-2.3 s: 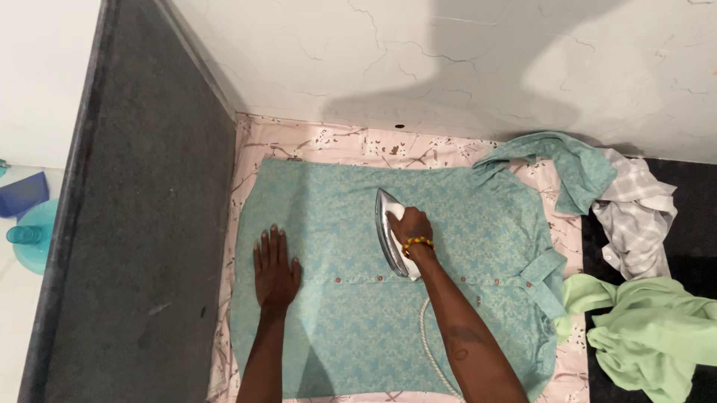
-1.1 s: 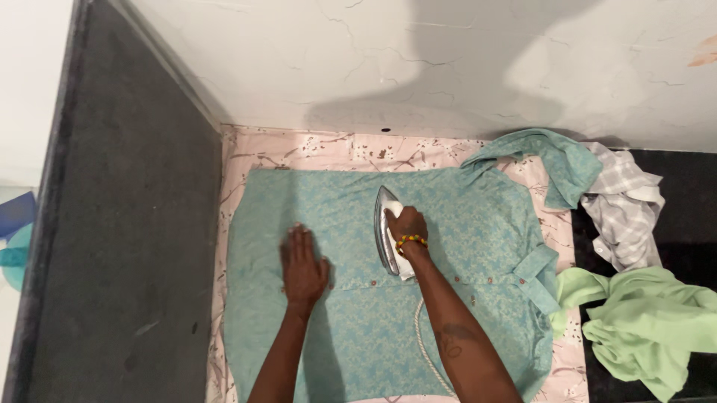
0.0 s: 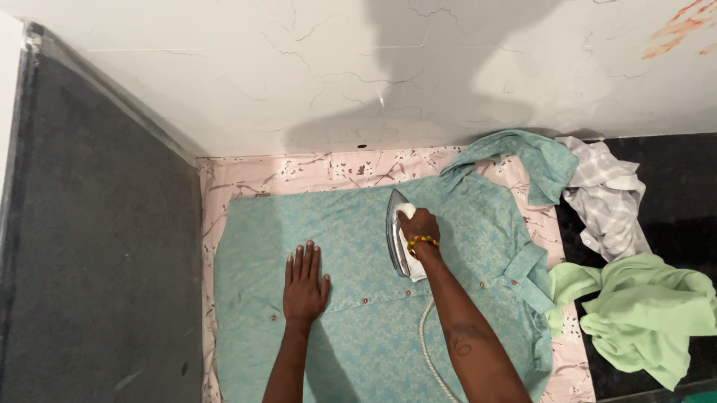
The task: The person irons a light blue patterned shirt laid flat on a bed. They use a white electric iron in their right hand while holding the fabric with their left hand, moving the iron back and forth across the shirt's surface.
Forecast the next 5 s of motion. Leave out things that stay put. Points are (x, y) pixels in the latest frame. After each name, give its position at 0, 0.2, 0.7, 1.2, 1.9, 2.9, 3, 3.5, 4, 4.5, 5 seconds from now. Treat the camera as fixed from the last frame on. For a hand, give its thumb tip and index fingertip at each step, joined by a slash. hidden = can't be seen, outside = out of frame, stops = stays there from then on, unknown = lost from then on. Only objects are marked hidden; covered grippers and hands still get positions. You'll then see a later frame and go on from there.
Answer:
white electric iron: (406, 235) (413, 243) (424, 241) (429, 238) (443, 240) (455, 249) (456, 250) (458, 249) (460, 248) (468, 246) (474, 246)
left hand: (325, 274)/(315, 246) (326, 273)/(316, 246) (327, 273)/(317, 246) (326, 271)/(318, 244) (327, 272)/(319, 245) (327, 271)/(319, 244) (328, 272)/(320, 245) (328, 271)/(321, 243) (394, 269)/(392, 239) stops
right hand: (397, 214)/(413, 221) (407, 220)/(423, 227) (417, 218)/(432, 227) (426, 215)/(440, 222) (439, 217)/(454, 225) (457, 222)/(470, 234) (457, 224)/(470, 235) (459, 224)/(472, 234) (460, 224)/(472, 233) (470, 222)/(482, 233) (479, 220)/(489, 233)

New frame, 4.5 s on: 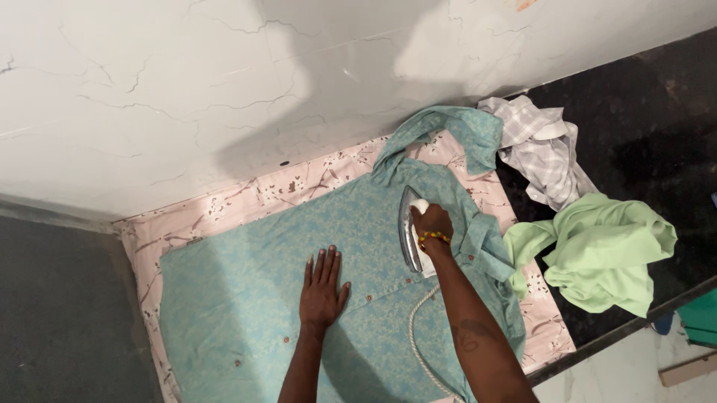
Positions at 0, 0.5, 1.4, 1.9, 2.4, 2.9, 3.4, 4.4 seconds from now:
white electric iron: (417, 233) (423, 231) (429, 230) (436, 230) (438, 231) (440, 227) (421, 235) (398, 230)
right hand: (411, 209)/(427, 216) (419, 205)/(434, 214) (427, 205)/(441, 215) (436, 202)/(450, 213) (439, 206)/(453, 216) (438, 202)/(452, 213) (410, 216)/(426, 219) (387, 216)/(401, 217)

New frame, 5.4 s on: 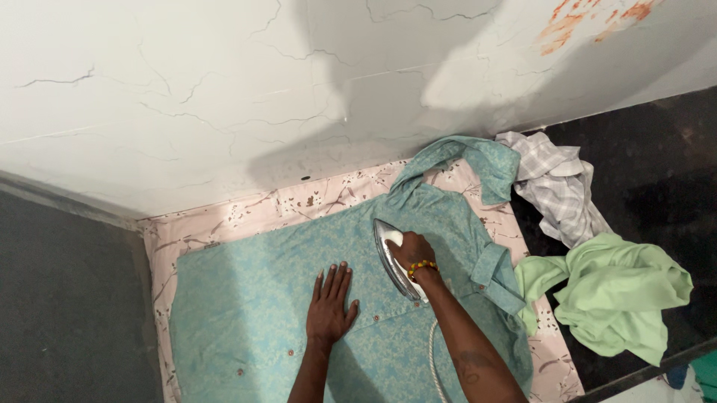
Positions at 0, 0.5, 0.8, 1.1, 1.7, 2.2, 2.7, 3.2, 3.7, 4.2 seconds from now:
white electric iron: (398, 260) (390, 253) (388, 252) (382, 252) (372, 251) (369, 256) (361, 266) (354, 258) (343, 257) (342, 271)
left hand: (357, 299)/(348, 268) (355, 299)/(346, 268) (353, 299)/(345, 268) (351, 298)/(337, 267) (344, 299)/(330, 269) (342, 299)/(325, 269) (327, 299)/(309, 271) (313, 300)/(296, 274) (311, 302)/(293, 277) (306, 304)/(289, 279)
right hand: (387, 244)/(402, 246) (379, 238)/(394, 242) (374, 236)/(388, 239) (369, 235)/(384, 239) (359, 233)/(375, 237) (355, 239)/(372, 242) (347, 252)/(364, 254) (340, 242)/(356, 244) (327, 241)/(345, 244) (327, 255)/(345, 258)

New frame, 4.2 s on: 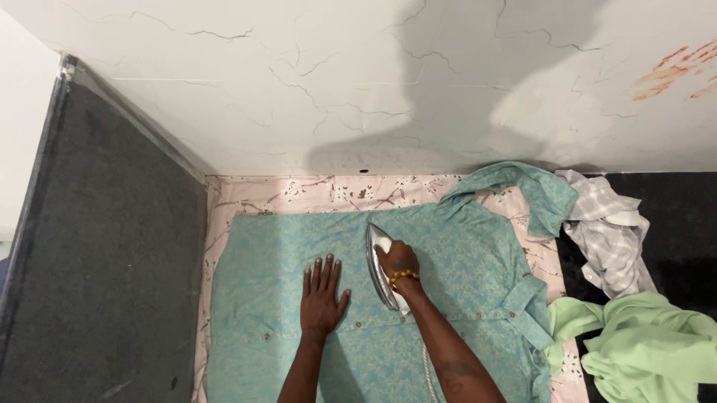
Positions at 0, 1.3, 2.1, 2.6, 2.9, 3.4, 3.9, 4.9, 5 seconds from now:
white electric iron: (385, 268) (377, 266) (369, 256) (361, 265) (357, 258) (345, 269) (337, 262) (318, 270) (316, 270)
left hand: (348, 289)/(338, 261) (346, 290)/(335, 261) (309, 281)/(293, 253) (307, 280)/(290, 253) (308, 281)/(291, 254) (307, 281)/(290, 254) (306, 281)/(289, 253) (287, 275)/(270, 248) (283, 275)/(265, 248)
right hand: (375, 248)/(390, 255) (365, 246)/(381, 251) (356, 236)/(372, 242) (347, 245)/(364, 252) (343, 239)/(360, 246) (330, 249)/(348, 257) (321, 243)/(339, 250) (301, 255)/(320, 261) (298, 254)/(317, 260)

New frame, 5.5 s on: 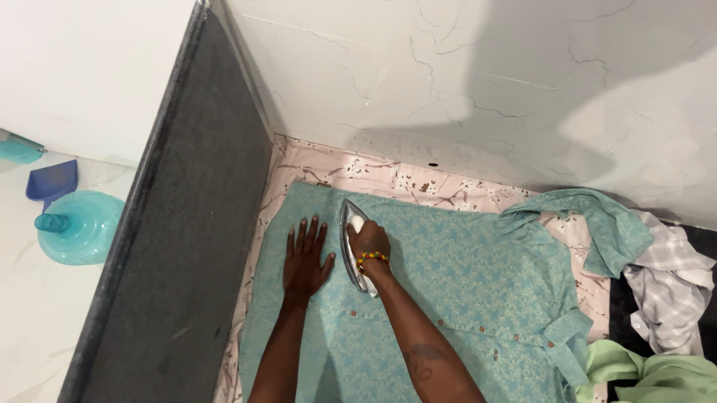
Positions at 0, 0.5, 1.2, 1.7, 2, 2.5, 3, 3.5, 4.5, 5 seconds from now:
white electric iron: (360, 247) (351, 243) (337, 246) (327, 251) (324, 245) (315, 250) (306, 246) (310, 252) (348, 250) (363, 244)
left hand: (333, 254)/(323, 223) (326, 254)/(316, 222) (311, 251)/(300, 220) (300, 255)/(297, 220) (295, 253)/(288, 221) (286, 256)/(278, 225) (285, 259)/(274, 224) (294, 249)/(274, 224) (326, 255)/(313, 227) (330, 259)/(314, 226)
right hand: (347, 226)/(362, 236) (338, 221)/(354, 230) (322, 224)/(338, 235) (313, 232)/(328, 240) (310, 225)/(323, 232) (295, 230)/(312, 238) (283, 224)/(301, 235) (303, 235)/(303, 236) (334, 228)/(347, 237) (354, 221)/(366, 230)

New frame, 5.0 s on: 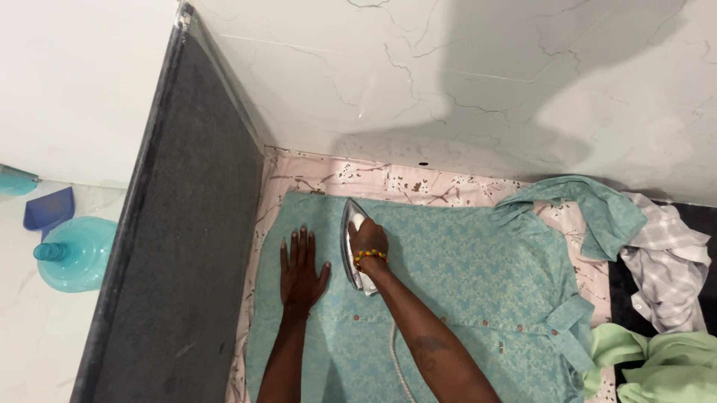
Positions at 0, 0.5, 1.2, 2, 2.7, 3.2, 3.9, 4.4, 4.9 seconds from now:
white electric iron: (360, 246) (374, 259) (394, 271) (411, 270) (427, 272) (431, 268) (442, 269) (453, 259) (459, 279)
left hand: (327, 263)/(309, 232) (329, 262)/(316, 232) (353, 275)/(342, 245) (364, 281)/(354, 251) (367, 280)/(359, 250) stops
right hand: (348, 224)/(361, 232) (363, 237)/(376, 246) (386, 248)/(400, 258) (404, 246)/(416, 257) (421, 248)/(434, 260) (427, 244)/(439, 255) (439, 246)/(451, 256) (451, 235)/(462, 246) (458, 256)/(468, 267)

